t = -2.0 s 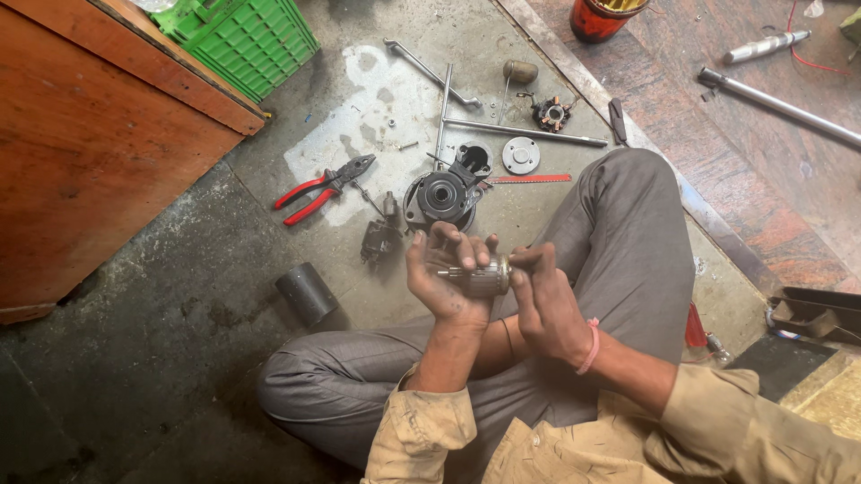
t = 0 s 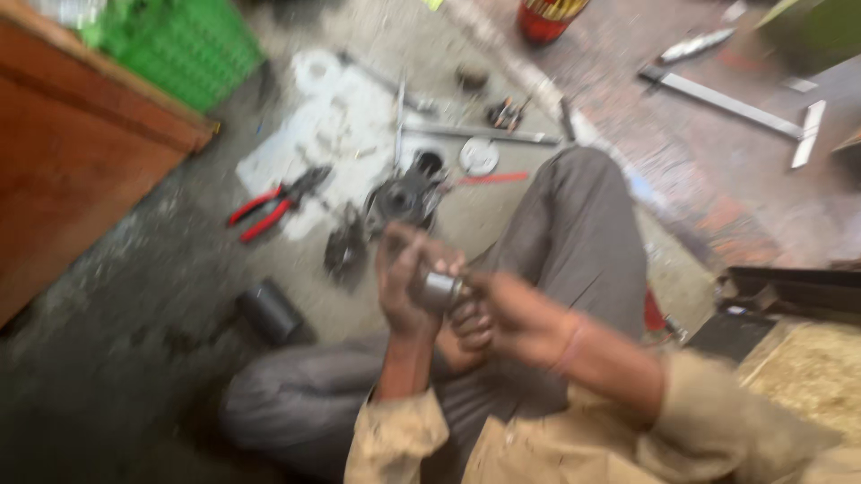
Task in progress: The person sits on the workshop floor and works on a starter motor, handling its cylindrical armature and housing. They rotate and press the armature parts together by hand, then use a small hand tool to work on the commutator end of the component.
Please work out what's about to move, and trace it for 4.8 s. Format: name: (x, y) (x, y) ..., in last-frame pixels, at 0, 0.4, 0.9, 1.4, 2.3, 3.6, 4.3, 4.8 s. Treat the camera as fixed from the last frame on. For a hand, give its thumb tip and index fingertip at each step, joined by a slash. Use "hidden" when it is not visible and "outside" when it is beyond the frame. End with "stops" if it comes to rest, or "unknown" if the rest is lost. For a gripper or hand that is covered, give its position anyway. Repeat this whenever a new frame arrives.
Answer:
starter motor armature: (441, 286) (429, 282) (433, 287) (413, 297) (405, 281) (427, 297) (429, 280) (423, 273)
black cylindrical motor housing: (270, 313) (270, 313) (270, 313) (270, 313) (261, 306) (417, 272) (430, 306) hidden
small dark piece of sandpaper: (475, 282) (473, 268) (478, 274) (506, 206) (468, 194) stops
left hand: (406, 252)/(415, 244) (376, 236)/(395, 244) (385, 241)/(388, 247) (364, 255)/(370, 258) (357, 236)/(371, 242) (401, 248)/(400, 258) (393, 269)/(378, 260) (433, 273)/(397, 249)
right hand: (459, 279)/(463, 296) (464, 279)/(461, 264) (461, 267)/(457, 281) (491, 220)/(488, 199) (248, 338)/(260, 263) (433, 332)/(424, 273) (439, 304)/(439, 260) (438, 294)/(437, 260)

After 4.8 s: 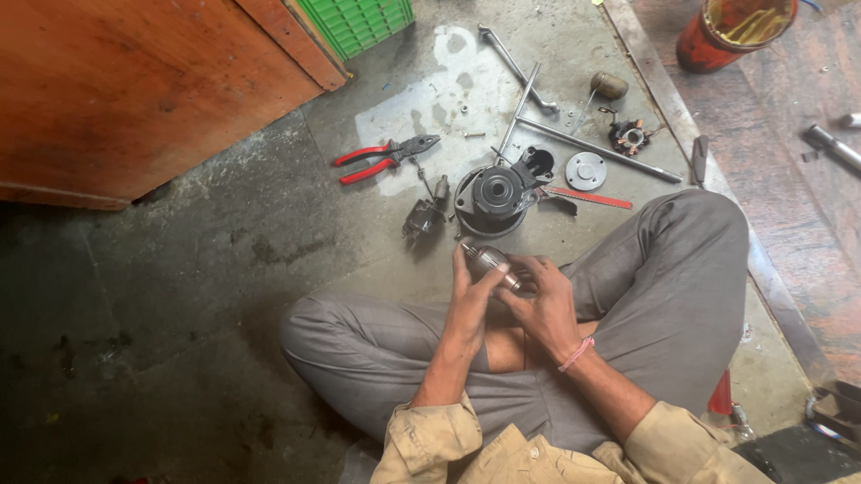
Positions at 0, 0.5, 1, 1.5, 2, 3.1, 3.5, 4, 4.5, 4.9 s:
starter motor armature: (491, 266) (488, 266) (484, 266) (488, 259) (486, 229) (492, 240) stops
red hacksaw blade: (591, 198) (591, 198) (591, 198) (562, 189) (574, 169) (536, 283) (520, 278) (512, 274) (518, 277) (536, 277)
left hand: (501, 270)/(473, 236) (487, 259)/(479, 242) (503, 293)/(454, 242) (507, 269)/(475, 243) (509, 239)/(469, 211) (504, 259)/(480, 214) (501, 257)/(480, 214) (503, 255)/(480, 214) (523, 267)/(486, 212) (516, 263)/(492, 211)
right hand: (498, 291)/(509, 259) (531, 258)/(538, 239) (578, 195)/(586, 196) (584, 198)/(584, 194) (593, 178)/(589, 164) (552, 295)/(538, 266) (550, 296)/(527, 269) (546, 295)/(522, 267) (548, 297)/(523, 270) (561, 302)/(551, 275)

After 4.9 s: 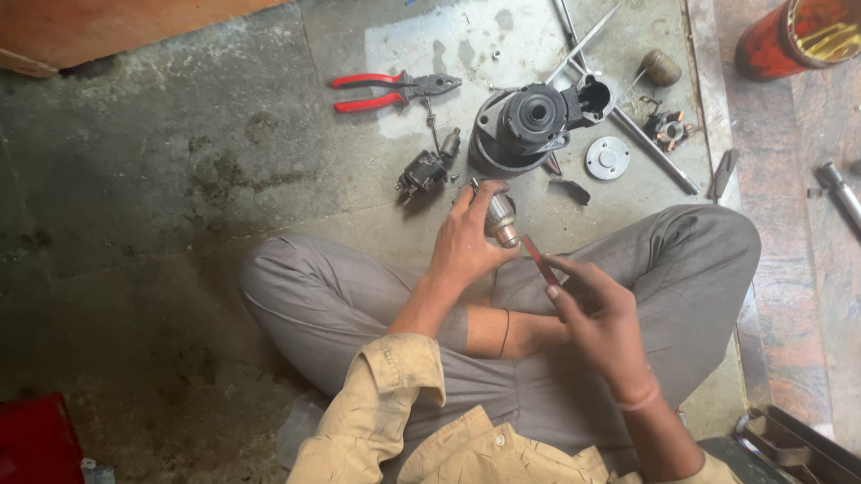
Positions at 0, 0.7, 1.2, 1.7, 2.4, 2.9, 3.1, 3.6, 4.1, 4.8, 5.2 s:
red hacksaw blade: (542, 266) (570, 258) (544, 276) (563, 265) (558, 282) (558, 282) (558, 283) (553, 286) (545, 287) stops
right hand: (556, 295)/(552, 265) (578, 268)/(585, 269) (528, 273)/(533, 254) (544, 253)/(547, 245) (538, 261)/(548, 259) (536, 264)/(550, 267) (537, 265)/(552, 268) (532, 265)/(547, 270) (530, 268)/(545, 273) (525, 264)/(536, 270) (524, 263)/(537, 269)

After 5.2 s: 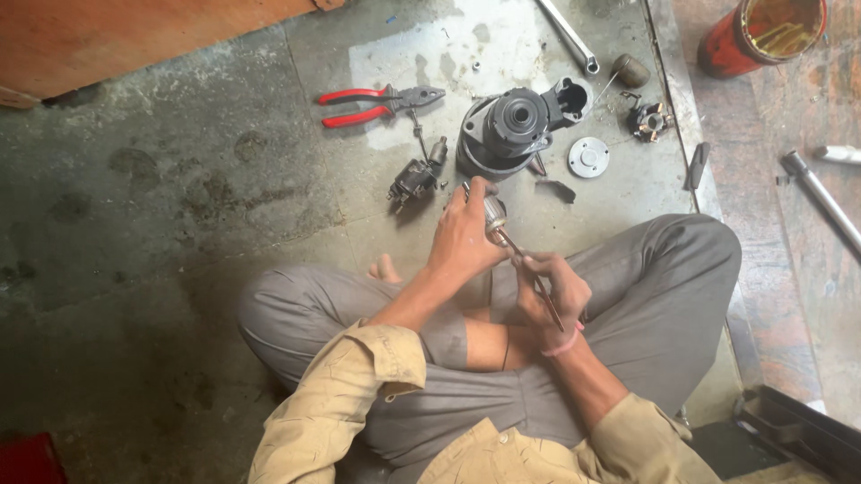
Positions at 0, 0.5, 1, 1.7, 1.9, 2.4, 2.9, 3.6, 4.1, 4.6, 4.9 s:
red hacksaw blade: (537, 281) (536, 279) (540, 286) (552, 277) (546, 278) (534, 273) (530, 268) (536, 272) (526, 267) (517, 261) (538, 278)
right hand: (519, 260)/(532, 264) (519, 260)/(531, 266) (520, 265)/(534, 270) (529, 260)/(542, 262) (522, 261)/(538, 263) (518, 255)/(531, 259) (515, 250)/(528, 252) (514, 249)/(526, 251) (509, 249)/(522, 251) (504, 254)/(515, 253) (517, 259)/(530, 260)

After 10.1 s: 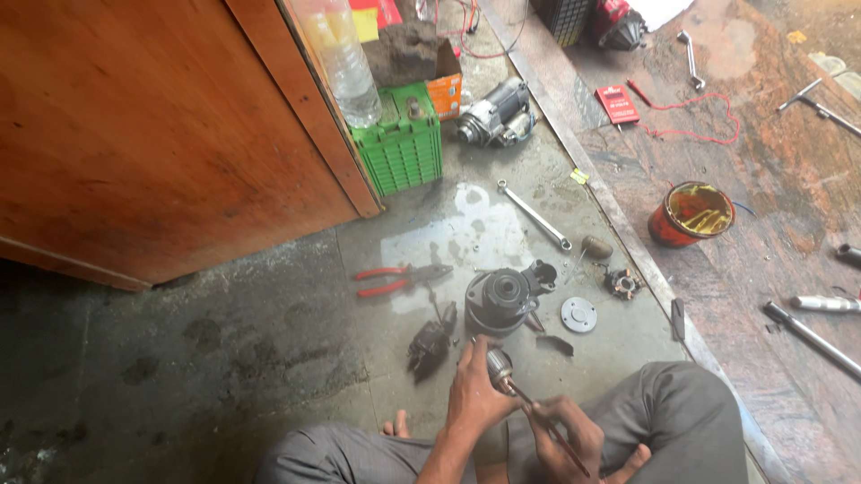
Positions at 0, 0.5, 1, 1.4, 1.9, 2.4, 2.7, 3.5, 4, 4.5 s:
red hacksaw blade: (550, 429) (539, 416) (545, 416) (548, 420) (542, 418) (549, 428) (551, 432) (552, 431) (555, 438) (560, 442)

